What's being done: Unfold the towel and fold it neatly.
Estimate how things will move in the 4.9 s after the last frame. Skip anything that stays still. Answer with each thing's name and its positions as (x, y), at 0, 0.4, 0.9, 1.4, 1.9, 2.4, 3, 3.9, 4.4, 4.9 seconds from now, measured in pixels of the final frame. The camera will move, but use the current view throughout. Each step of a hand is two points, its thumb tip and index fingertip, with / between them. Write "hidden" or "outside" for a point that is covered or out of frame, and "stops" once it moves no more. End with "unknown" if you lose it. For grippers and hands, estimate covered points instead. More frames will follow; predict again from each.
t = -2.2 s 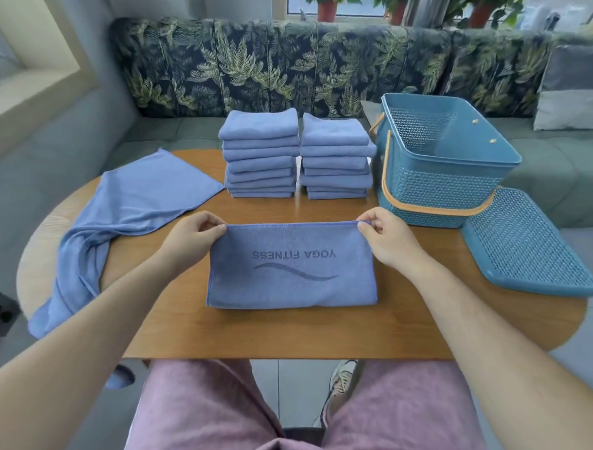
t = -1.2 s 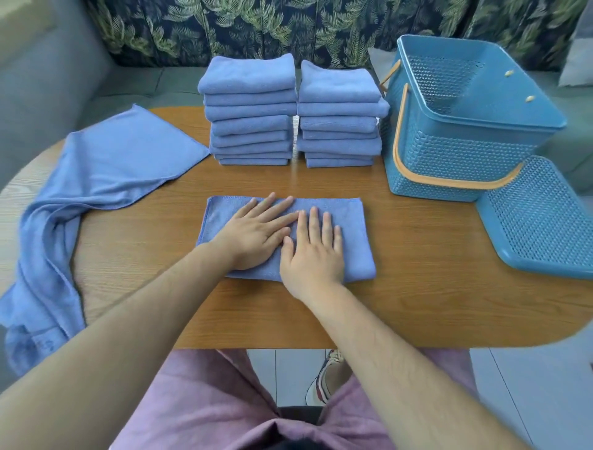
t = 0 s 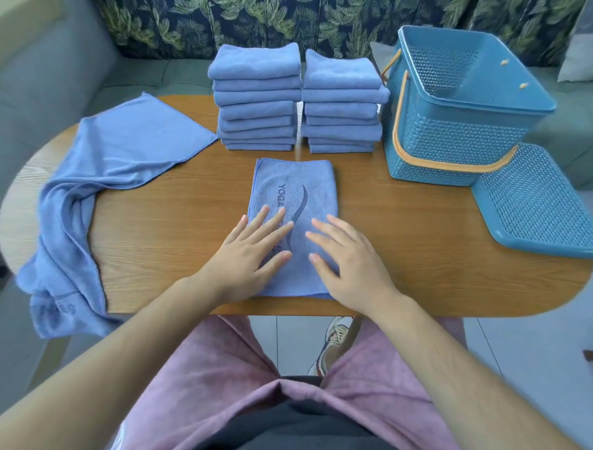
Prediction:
blue yoga fitness towel: (293, 227) (296, 243) (299, 273) (299, 245) (295, 229) (297, 232) (300, 231) (352, 0) (343, 55) (345, 62)
left hand: (286, 253)/(290, 219) (291, 335)/(295, 266) (256, 337)/(280, 316) (263, 224)/(259, 211) (269, 227)/(271, 210) (296, 229)/(297, 208) (280, 250)/(276, 230) (327, 6)/outside (329, 96)/(336, 51) (318, 85)/(330, 53)
right hand: (314, 254)/(309, 231) (311, 327)/(309, 271) (353, 328)/(331, 304) (357, 245)/(337, 249) (321, 222)/(324, 202) (308, 230)/(310, 207) (316, 251)/(323, 232) (374, 9)/outside (348, 77)/(347, 40) (345, 86)/(340, 54)

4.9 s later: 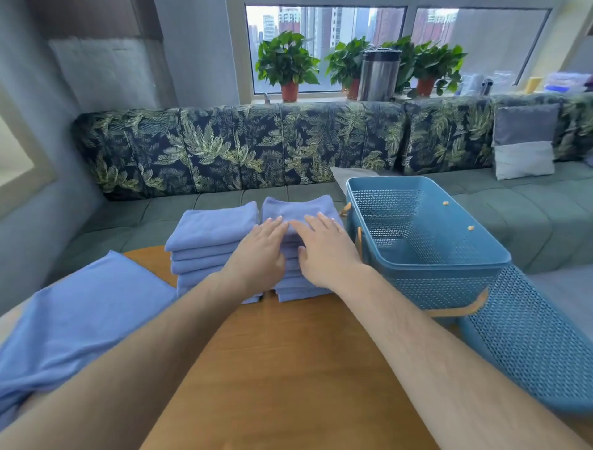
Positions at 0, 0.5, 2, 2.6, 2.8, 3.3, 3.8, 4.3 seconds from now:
blue yoga fitness towel: (79, 320) (79, 320) (179, 390) (231, 378) (233, 379) (229, 403) (228, 399) (244, 395)
left hand: (275, 250)/(284, 218) (98, 356)/(105, 330) (157, 398)/(143, 415) (196, 392)/(206, 401) (198, 401)/(208, 391) (225, 436)/(214, 440) (148, 365)/(135, 379) (232, 406)/(221, 434)
right hand: (301, 247)/(294, 218) (136, 337)/(129, 314) (214, 426)/(214, 431) (308, 417)/(310, 416) (273, 434)/(275, 441) (237, 441)/(237, 444) (296, 320)/(298, 316) (267, 426)/(283, 421)

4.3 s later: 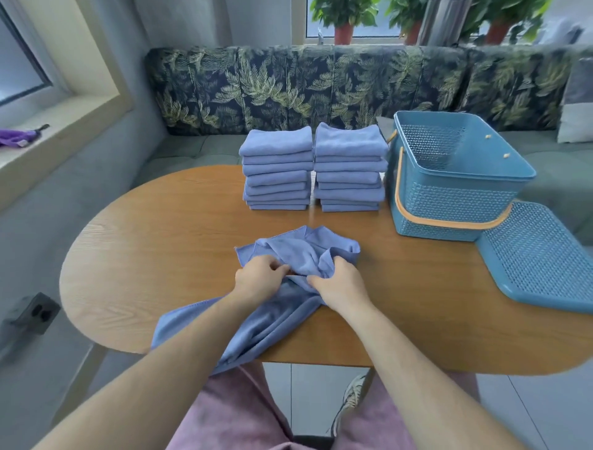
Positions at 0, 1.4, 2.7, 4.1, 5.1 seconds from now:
blue yoga fitness towel: (283, 292) (300, 180) (313, 166) (311, 272) (309, 297)
left hand: (287, 264)/(278, 280) (189, 92)/(187, 74) (209, 152)/(215, 152) (307, 285)/(302, 259) (273, 237)/(270, 234)
right hand: (313, 276)/(324, 275) (423, 61)/(411, 66) (414, 152)/(398, 147) (323, 288)/(329, 262) (355, 250)/(354, 243)

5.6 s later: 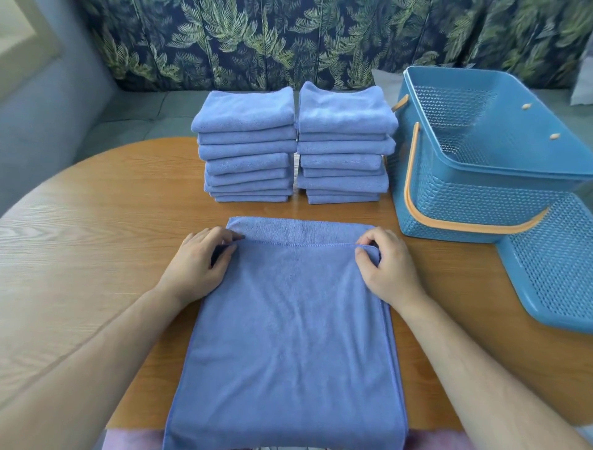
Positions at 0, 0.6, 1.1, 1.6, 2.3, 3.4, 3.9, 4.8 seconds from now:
blue yoga fitness towel: (295, 329) (293, 333) (295, 334) (291, 332) (268, 173) (291, 203) (284, 328) (282, 268)
left hand: (231, 248)/(229, 247) (231, 245)/(232, 239) (223, 240)/(223, 238) (208, 229)/(200, 232) (33, 55)/(44, 61) (97, 173)/(90, 181) (168, 316)/(167, 323) (222, 233)/(216, 222)
right hand: (362, 249)/(365, 250) (358, 244)/(357, 238) (361, 239)/(365, 240) (378, 230)/(384, 234) (466, 75)/(464, 88) (461, 186)/(464, 184) (400, 308)/(403, 314) (345, 236)/(346, 218)

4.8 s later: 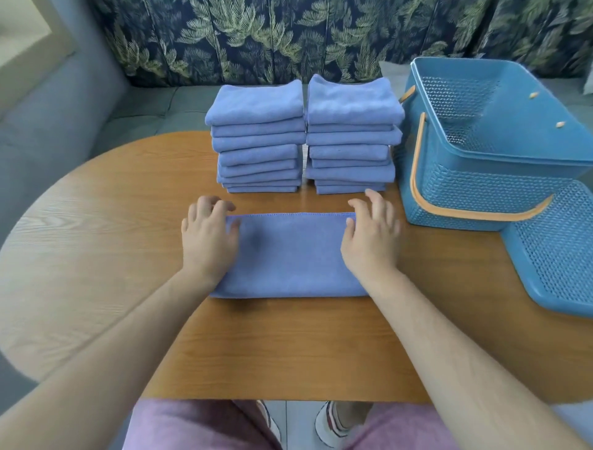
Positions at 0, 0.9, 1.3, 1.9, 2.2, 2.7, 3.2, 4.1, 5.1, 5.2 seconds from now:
blue yoga fitness towel: (292, 255) (294, 256) (292, 278) (292, 286) (292, 310) (292, 364) (292, 299) (292, 299) (306, 265) (306, 264)
left hand: (235, 221)/(230, 211) (251, 255)/(277, 239) (276, 304)/(282, 279) (285, 386)/(288, 317) (272, 415)/(284, 347) (248, 423)/(257, 415) (261, 272)/(254, 245) (280, 295)/(268, 256) (291, 260)/(284, 228) (290, 260)/(283, 227)
right hand: (352, 224)/(354, 207) (283, 272)/(289, 258) (332, 282)/(308, 264) (306, 376)/(309, 305) (307, 434)/(308, 333) (347, 410)/(335, 397) (330, 274)/(323, 268) (315, 286)/(321, 256) (318, 262)/(333, 234) (320, 264)/(333, 234)

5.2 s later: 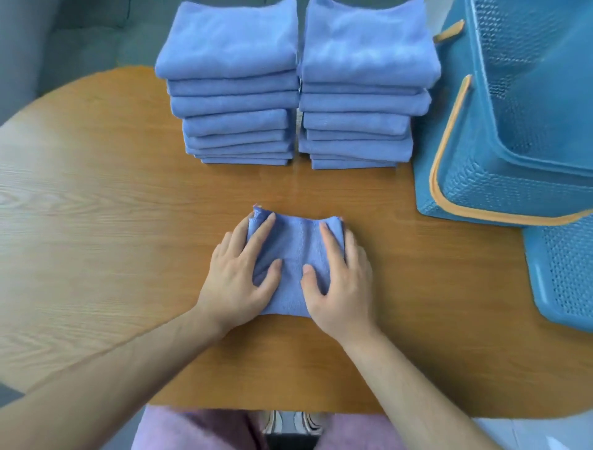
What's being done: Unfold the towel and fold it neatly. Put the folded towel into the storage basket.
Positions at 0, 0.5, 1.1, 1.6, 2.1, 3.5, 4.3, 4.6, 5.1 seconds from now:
blue yoga fitness towel: (369, 43) (369, 43) (369, 43) (369, 43) (369, 43) (369, 43) (369, 43) (361, 37) outside
blue yoga fitness towel: (294, 264) (306, 234) outside outside outside (464, 107) (504, 74) stops
left hand: (276, 260)/(269, 218) (265, 220)/(265, 167) unknown
right hand: (310, 265)/(327, 228) (356, 242)/(351, 196) outside unknown

